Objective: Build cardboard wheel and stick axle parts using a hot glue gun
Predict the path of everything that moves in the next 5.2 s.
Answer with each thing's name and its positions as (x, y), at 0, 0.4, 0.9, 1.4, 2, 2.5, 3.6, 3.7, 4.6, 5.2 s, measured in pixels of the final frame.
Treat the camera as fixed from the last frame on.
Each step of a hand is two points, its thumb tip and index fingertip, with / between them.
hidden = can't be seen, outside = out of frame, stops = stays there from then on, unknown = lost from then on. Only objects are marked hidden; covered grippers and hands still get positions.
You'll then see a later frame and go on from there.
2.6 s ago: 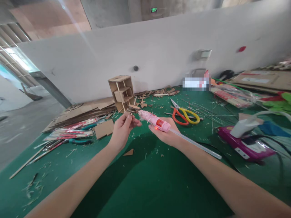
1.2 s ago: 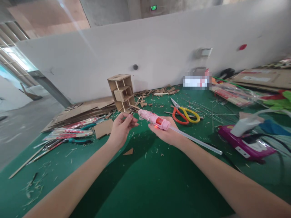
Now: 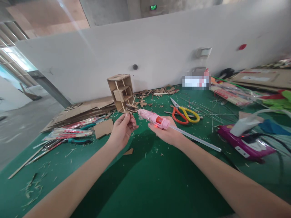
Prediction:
pink hot glue gun: (154, 119) (154, 119) (155, 118) (155, 118) (155, 117) (155, 116) (154, 119) (154, 119) (155, 118) (160, 111)
right hand: (149, 124)/(156, 129) (149, 124)/(155, 129) (150, 124)/(157, 129) (149, 124)/(156, 128) (150, 122)/(157, 128) (151, 121)/(159, 128) (150, 125)/(158, 130) (150, 125)/(158, 130) (151, 124)/(158, 129) (157, 119)/(158, 126)

